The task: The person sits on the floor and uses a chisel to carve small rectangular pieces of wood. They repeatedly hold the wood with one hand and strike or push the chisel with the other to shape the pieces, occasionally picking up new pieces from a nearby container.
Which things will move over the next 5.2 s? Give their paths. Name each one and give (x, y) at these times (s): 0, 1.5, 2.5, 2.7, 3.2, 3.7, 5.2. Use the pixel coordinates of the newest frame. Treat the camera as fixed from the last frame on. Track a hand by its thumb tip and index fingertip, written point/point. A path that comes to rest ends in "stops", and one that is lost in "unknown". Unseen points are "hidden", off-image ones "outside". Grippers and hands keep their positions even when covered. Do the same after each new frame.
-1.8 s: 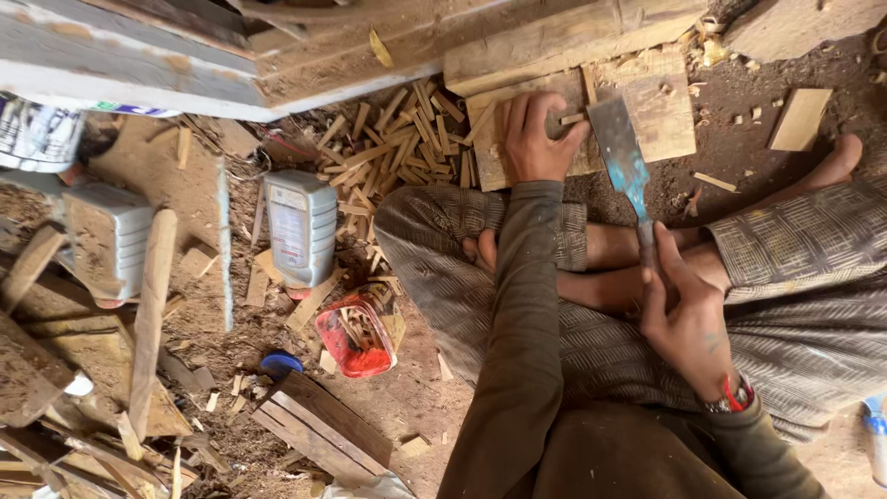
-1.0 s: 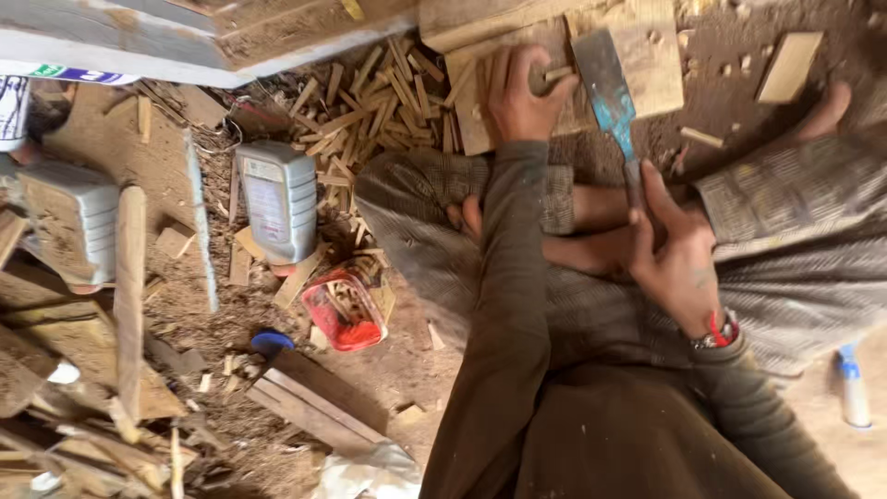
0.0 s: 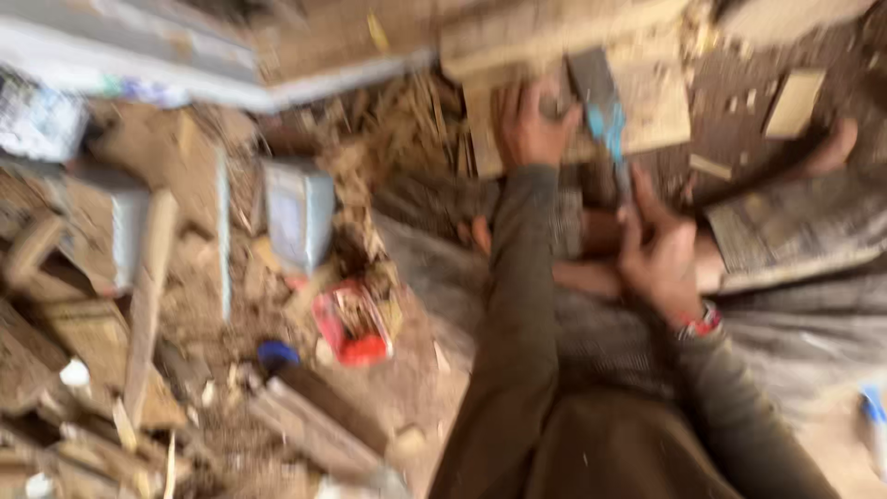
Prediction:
wide blue chisel with wooden handle: (614, 147) (670, 207) (670, 203) (666, 201) (666, 201) (644, 193) (622, 149)
small wooden stick: hidden (532, 68) (581, 74) (575, 76) (580, 75) (587, 70) (576, 70)
left hand: (575, 106)/(551, 91) (537, 85)/(523, 57) (579, 118)/(569, 75) (568, 111)/(568, 69) (583, 104)/(572, 66) (586, 102)/(570, 70) (582, 111)/(565, 80)
right hand: (626, 204)/(638, 165) (690, 276)/(671, 220) (693, 269)/(672, 213) (690, 269)/(670, 213) (687, 266)/(667, 212) (659, 264)/(673, 218) (636, 213)/(647, 170)

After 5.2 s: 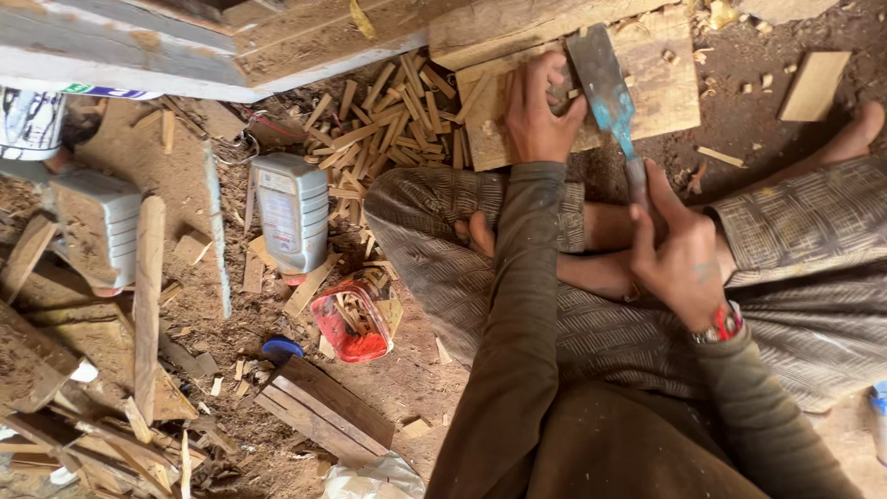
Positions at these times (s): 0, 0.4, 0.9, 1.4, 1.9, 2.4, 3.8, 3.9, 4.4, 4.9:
wide blue chisel with wooden handle: (624, 137) (616, 132) (625, 154) (634, 142) (627, 143) (693, 185) (639, 180) (639, 176) (622, 164) (625, 178)
left hand: (580, 92)/(561, 59) (575, 94)/(552, 63) (573, 90)/(547, 63) (584, 77)/(558, 53) (586, 96)/(562, 74) (595, 96)/(579, 47) (576, 96)/(566, 72) (577, 95)/(564, 71) (565, 89)/(552, 70) (562, 89)/(550, 74)
right hand: (638, 206)/(650, 160) (635, 203)/(642, 159) (642, 227)/(654, 187) (649, 218)/(665, 174) (637, 211)/(650, 164) (720, 249)/(699, 201) (657, 251)/(668, 204) (655, 250)/(667, 204) (641, 249)/(651, 204) (645, 255)/(655, 208)

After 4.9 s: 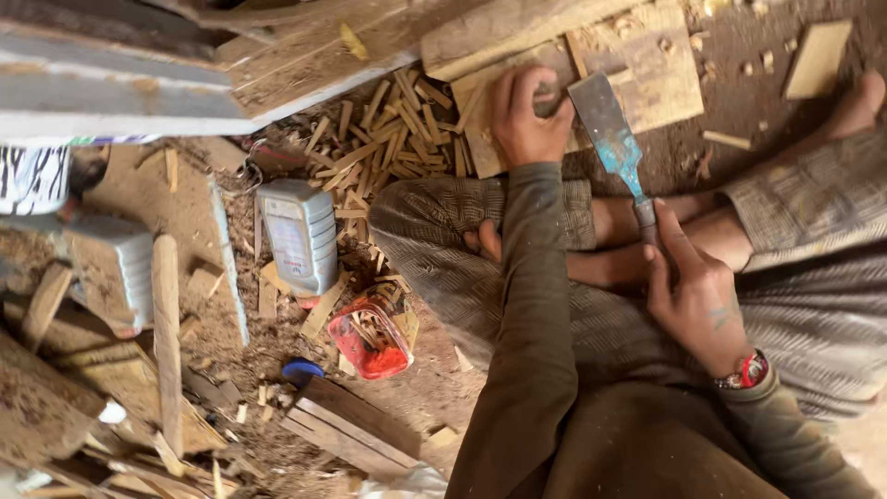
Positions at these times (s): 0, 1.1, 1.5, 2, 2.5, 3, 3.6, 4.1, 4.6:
wide blue chisel with wooden handle: (631, 176) (625, 146) (627, 140) (622, 130) (641, 159) (637, 152) (640, 156) (630, 151) (622, 133)
small wooden stick: (575, 55) (577, 37) (573, 36) (566, 32) (583, 41) (584, 33) (589, 36) (574, 38) (565, 26)
left hand: (563, 87)/(551, 73) (560, 79)/(548, 62) (570, 80)/(554, 62) (562, 71)/(555, 54) (573, 73)/(556, 55) (567, 64)/(555, 45) (573, 74)/(559, 53) (559, 82)/(543, 61) (560, 67)/(533, 41)
right hand: (653, 254)/(662, 205) (646, 221)/(656, 173) (644, 213)/(655, 164) (641, 204)/(650, 154) (660, 231)/(672, 182) (658, 223)/(671, 173) (662, 222)/(674, 174) (648, 229)/(660, 181) (646, 218)/(658, 169)

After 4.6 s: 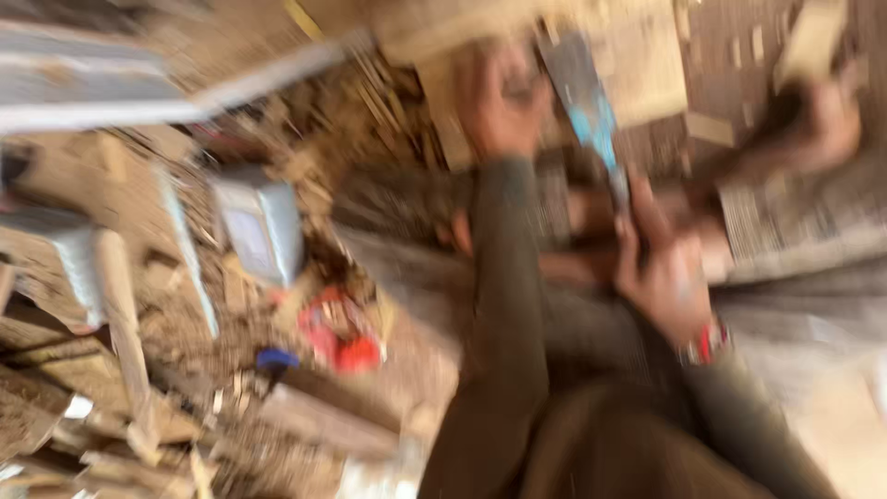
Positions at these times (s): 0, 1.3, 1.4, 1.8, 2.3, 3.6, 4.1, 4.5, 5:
wide blue chisel with wooden handle: (604, 144) (673, 196) (672, 197) (673, 196) (667, 184) (667, 184) (667, 182) (651, 190) (638, 183)
small wooden stick: (546, 30) (559, 60) (559, 59) (561, 57) (565, 59) (575, 55) (577, 56) (579, 56) (581, 44)
left hand: (541, 73)/(513, 47) (574, 93)/(564, 63) (575, 92)/(561, 64) (570, 91)/(559, 75) (569, 93)/(550, 58) (579, 91)/(562, 69) (579, 97)/(563, 67) (579, 86)/(556, 70) (572, 83)/(549, 68)
right hand: (630, 231)/(641, 182) (708, 257)/(679, 210) (705, 259)/(676, 210) (707, 257)/(678, 208) (683, 264)/(680, 207) (683, 265)/(681, 208) (678, 267)/(681, 210) (662, 273)/(671, 223) (654, 257)/(666, 213)

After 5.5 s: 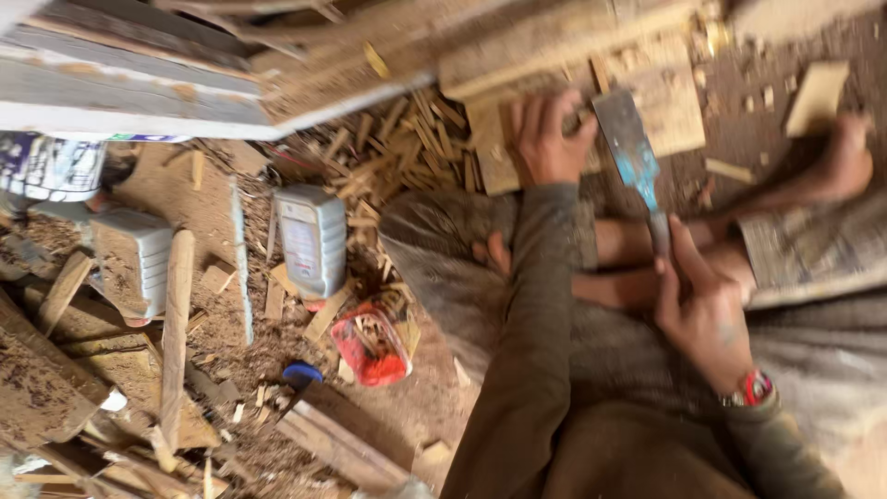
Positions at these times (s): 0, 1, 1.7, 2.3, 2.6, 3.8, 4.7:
wide blue chisel with wooden handle: (647, 193) (641, 178) (651, 174) (761, 190) (747, 211) (714, 199) (729, 160)
left hand: (591, 114)/(573, 97) (589, 110)/(567, 94) (597, 104)/(568, 87) (605, 139)/(570, 112) (631, 405)/(641, 382) (667, 303)/(637, 310) (588, 82)/(570, 73)
right hand: (661, 250)/(669, 205) (655, 237)/(667, 195) (666, 234)/(679, 192) (784, 255)/(748, 215) (768, 276)/(745, 223) (727, 267)/(713, 214) (744, 230)/(733, 177)

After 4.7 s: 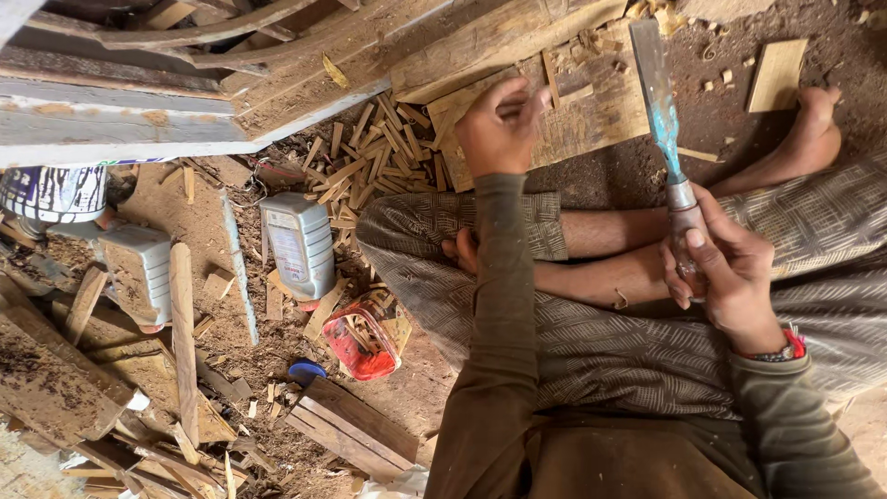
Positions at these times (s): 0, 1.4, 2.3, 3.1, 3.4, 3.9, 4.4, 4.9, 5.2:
wide blue chisel with wooden handle: (674, 164) (608, 183) (598, 171) (596, 178) (581, 148) (682, 199) (767, 230) (794, 290) (794, 261)
small wooden stick: (550, 79) (557, 71) (549, 59) (540, 75) (535, 75) (534, 96) (553, 251) (577, 288) (583, 295)
left hand: (545, 91)/(527, 83) (554, 108)/(534, 61) (545, 103)/(522, 55) (544, 100)/(514, 79) (551, 108)/(517, 89) (535, 107)/(514, 89) (511, 270)/(514, 243) (532, 328)/(531, 296) (540, 345)/(532, 335)
right hand: (690, 231)/(681, 179) (629, 252)/(634, 206) (623, 237)/(625, 195) (620, 242)/(622, 198) (602, 220)/(609, 176) (690, 265)/(672, 218) (618, 318)/(702, 288) (613, 340)/(719, 322) (624, 317)/(728, 288)

